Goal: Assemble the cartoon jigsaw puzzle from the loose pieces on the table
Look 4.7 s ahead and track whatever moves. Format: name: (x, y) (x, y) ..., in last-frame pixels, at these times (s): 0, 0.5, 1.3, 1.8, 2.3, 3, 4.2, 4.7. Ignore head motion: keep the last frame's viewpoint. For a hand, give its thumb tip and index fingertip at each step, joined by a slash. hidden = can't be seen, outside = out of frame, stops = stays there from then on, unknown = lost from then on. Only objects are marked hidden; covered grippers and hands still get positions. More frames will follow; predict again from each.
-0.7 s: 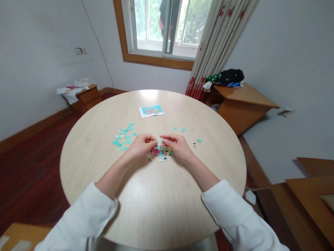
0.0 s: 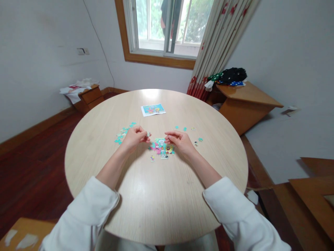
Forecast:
pale green and white puzzle piece: (149, 135) (147, 134) (133, 125) (132, 124) (124, 124) (142, 131) (142, 133) (145, 134)
puzzle piece with black shoe: (196, 144) (196, 144) (196, 144) (196, 144) (196, 144) (196, 144) (179, 133) (178, 133)
left hand: (149, 134)/(143, 135) (152, 135)/(151, 132) (134, 125)/(133, 122) (135, 126)/(133, 122) (124, 121)/(123, 120) (142, 131)/(144, 129) (144, 132)/(143, 132) (145, 134)/(146, 131)
right hand: (167, 136)/(165, 135) (165, 138)/(164, 136) (165, 139)/(165, 136) (166, 138)/(166, 136) (173, 132)/(172, 131) (196, 141)/(196, 139) (180, 133)/(181, 133) (178, 131)/(179, 127)

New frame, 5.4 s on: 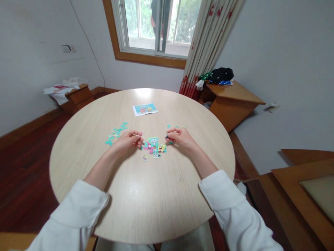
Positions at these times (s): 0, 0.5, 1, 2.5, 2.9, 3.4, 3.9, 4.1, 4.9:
pale green and white puzzle piece: hidden hidden hidden (145, 138) (150, 141) (146, 137) (135, 130) (133, 131) (131, 133)
puzzle piece with black shoe: (167, 137) (163, 151) (163, 154) stops
left hand: (142, 138)/(142, 137) (154, 147)/(149, 146) (157, 154)/(151, 150) (146, 139)/(147, 135) (149, 143)/(153, 138) (146, 139)/(149, 135) (135, 132)/(135, 129) (133, 131)/(133, 130) (132, 131)/(130, 130)
right hand: (166, 135)/(167, 133) (162, 150)/(163, 150) (161, 154)/(162, 153) (169, 131)/(175, 133) (167, 132)/(174, 134) (184, 123)/(187, 125) (190, 132)/(190, 132) (189, 135)/(190, 134) (185, 130)/(185, 127)

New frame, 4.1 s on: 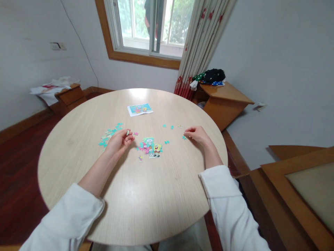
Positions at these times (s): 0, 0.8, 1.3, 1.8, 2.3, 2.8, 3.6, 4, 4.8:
pale green and white puzzle piece: (128, 132) (126, 134) (125, 136) (130, 136) (117, 133) (110, 132) (120, 134) hidden hidden
yellow patterned puzzle piece: (180, 126) (180, 126) (179, 128) (179, 128) (178, 129) (178, 129) (160, 131) (153, 136) (150, 137)
left hand: (128, 131)/(128, 130) (127, 131)/(125, 131) (128, 132)/(126, 131) (131, 133)/(130, 131) (118, 129)/(114, 129) (110, 126)/(104, 127) (124, 128)/(123, 129) (142, 137)/(141, 134) (147, 141)/(150, 137)
right hand: (184, 134)/(185, 134) (180, 130)/(180, 127) (179, 130)/(180, 129) (180, 130)/(179, 128) (179, 129)/(178, 129) (179, 130)/(179, 129) (161, 131)/(158, 132) (154, 134)/(156, 135) (152, 138)/(152, 139)

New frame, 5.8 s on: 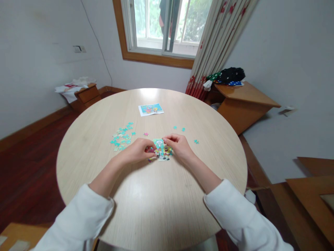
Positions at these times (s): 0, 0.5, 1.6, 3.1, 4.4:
yellow patterned puzzle piece: (164, 140) (159, 146) (156, 157) stops
left hand: (155, 155)/(154, 155) (154, 160)/(149, 160) (154, 160)/(149, 161) (145, 135)/(150, 133) (149, 139)/(150, 134)
right hand: (162, 140)/(163, 141) (159, 147)/(159, 148) (158, 158)/(161, 155) (159, 145)/(166, 146) (163, 142)/(170, 144)

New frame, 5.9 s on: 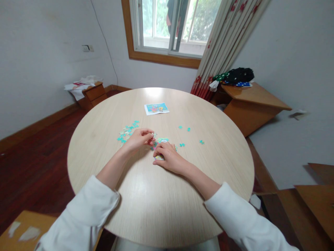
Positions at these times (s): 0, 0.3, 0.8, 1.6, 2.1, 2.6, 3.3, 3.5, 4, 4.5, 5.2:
pale green and white puzzle piece: (154, 135) (154, 135) (155, 135) (154, 135) (154, 135) (143, 128) (160, 138) (162, 140) (168, 139) hidden hidden
left hand: (156, 135)/(155, 135) (157, 136)/(155, 135) (157, 136)/(155, 136) (157, 136)/(155, 136) (156, 135)/(154, 135) (145, 128)/(143, 126) (159, 139)/(157, 137) (164, 142)/(161, 139) (148, 132)/(150, 133) (151, 135)/(152, 134) (151, 135)/(151, 135)
right hand: (153, 163)/(154, 158) (153, 163)/(154, 158) (153, 163)/(154, 159) (156, 161)/(157, 157) (158, 156)/(157, 156) (164, 156)/(158, 160) (164, 141)/(160, 137) (163, 143)/(159, 138) (167, 139)/(163, 135) stops

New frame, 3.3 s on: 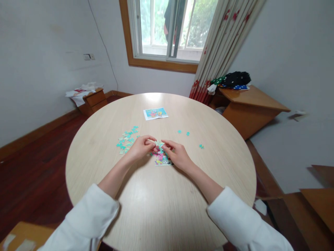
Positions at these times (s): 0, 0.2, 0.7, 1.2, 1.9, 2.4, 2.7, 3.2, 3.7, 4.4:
pale green and white puzzle piece: (159, 144) (161, 145) (167, 144) hidden hidden hidden (176, 139) (171, 140) (165, 142) (165, 143)
pink puzzle piece: (151, 138) (151, 138) (151, 138) (151, 138) (151, 140) (150, 134) (152, 134) (158, 137) (162, 142) (167, 141)
left hand: (158, 145)/(157, 142) (163, 147)/(160, 144) (147, 137)/(149, 138) (150, 140)/(151, 139) (150, 141)/(150, 140) (152, 135)/(151, 135) (155, 135)/(152, 135) (161, 138)/(156, 137) (164, 143)/(164, 143) (170, 147)/(167, 148)
right hand: (163, 147)/(159, 142) (162, 148)/(159, 143) (166, 144)/(162, 141) (166, 145)/(162, 141) (166, 145)/(162, 142) (172, 139)/(169, 137) (176, 135)/(174, 134) (166, 142)/(166, 140) (166, 142)/(168, 140) (166, 142)/(165, 143)

